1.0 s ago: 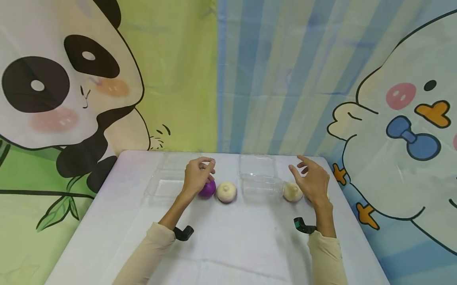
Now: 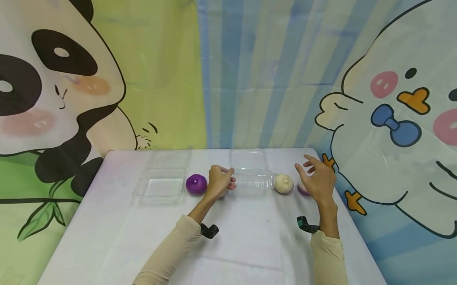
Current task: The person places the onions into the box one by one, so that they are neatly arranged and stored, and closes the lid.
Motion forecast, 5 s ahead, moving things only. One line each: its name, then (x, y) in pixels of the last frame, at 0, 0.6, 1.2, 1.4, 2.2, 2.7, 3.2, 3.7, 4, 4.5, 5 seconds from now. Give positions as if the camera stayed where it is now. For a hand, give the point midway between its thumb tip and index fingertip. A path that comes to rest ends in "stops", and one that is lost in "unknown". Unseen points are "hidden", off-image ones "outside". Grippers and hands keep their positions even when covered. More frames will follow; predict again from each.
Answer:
left hand: (230, 170) (234, 178) (235, 184) (234, 185) (235, 188) stops
right hand: (300, 161) (304, 164) (305, 167) (305, 168) (306, 174) (307, 179) (308, 182) stops

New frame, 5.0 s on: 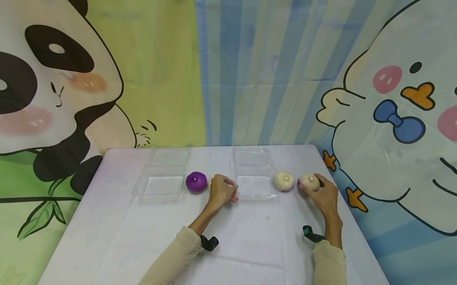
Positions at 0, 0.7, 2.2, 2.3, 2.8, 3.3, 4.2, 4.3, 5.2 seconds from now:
white onion with purple base: (308, 184) (309, 182) (302, 182) (300, 182) (296, 180) (288, 178) (275, 178) (274, 178) (261, 180)
right hand: (308, 181) (307, 179) (300, 179) (299, 178) (293, 177) (286, 175) (273, 176) (271, 176) (258, 178)

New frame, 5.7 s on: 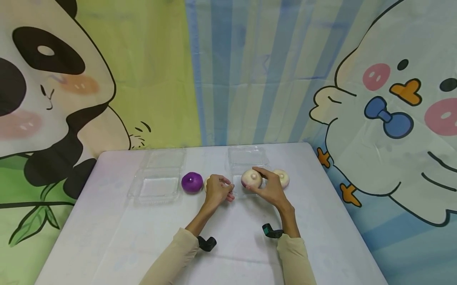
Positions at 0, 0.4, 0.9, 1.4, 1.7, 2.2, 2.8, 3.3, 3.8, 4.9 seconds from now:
white onion with purple base: (251, 180) (247, 181) (244, 183) stops
right hand: (248, 178) (244, 179) (239, 180) (238, 182) (238, 182) (239, 181) (245, 178) (254, 172) (270, 169) (280, 177)

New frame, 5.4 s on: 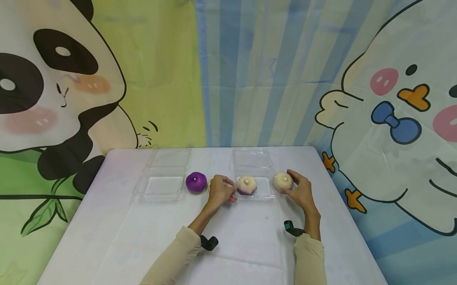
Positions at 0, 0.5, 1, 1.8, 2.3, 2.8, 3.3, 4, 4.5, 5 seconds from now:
cream white onion: (283, 182) (282, 183) (283, 182) (287, 181) (288, 180) (287, 178) (283, 177) (276, 179) (268, 181) (267, 183)
right hand: (283, 180) (283, 181) (283, 180) (287, 178) (289, 178) (287, 177) (283, 176) (275, 178) (267, 179) (265, 182)

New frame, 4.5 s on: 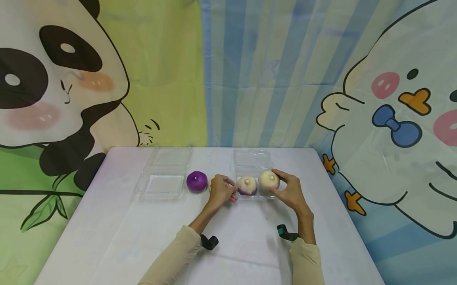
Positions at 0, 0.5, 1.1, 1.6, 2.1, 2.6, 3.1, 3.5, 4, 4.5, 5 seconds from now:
right hand: (268, 180) (266, 182) (265, 183) (264, 182) (261, 185) (261, 185) (261, 183) (261, 182) (261, 179) (262, 172) (270, 158)

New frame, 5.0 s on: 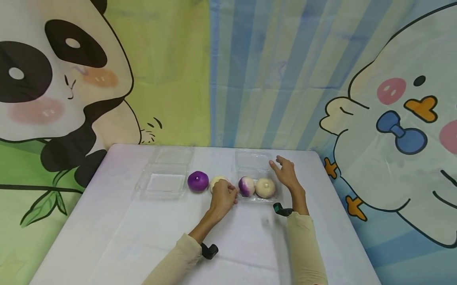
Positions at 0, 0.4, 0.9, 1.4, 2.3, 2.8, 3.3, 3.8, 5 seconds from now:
right hand: (272, 160) (271, 159) (277, 151) (284, 157) (279, 175) (280, 179) (282, 178) (289, 187) (281, 197)

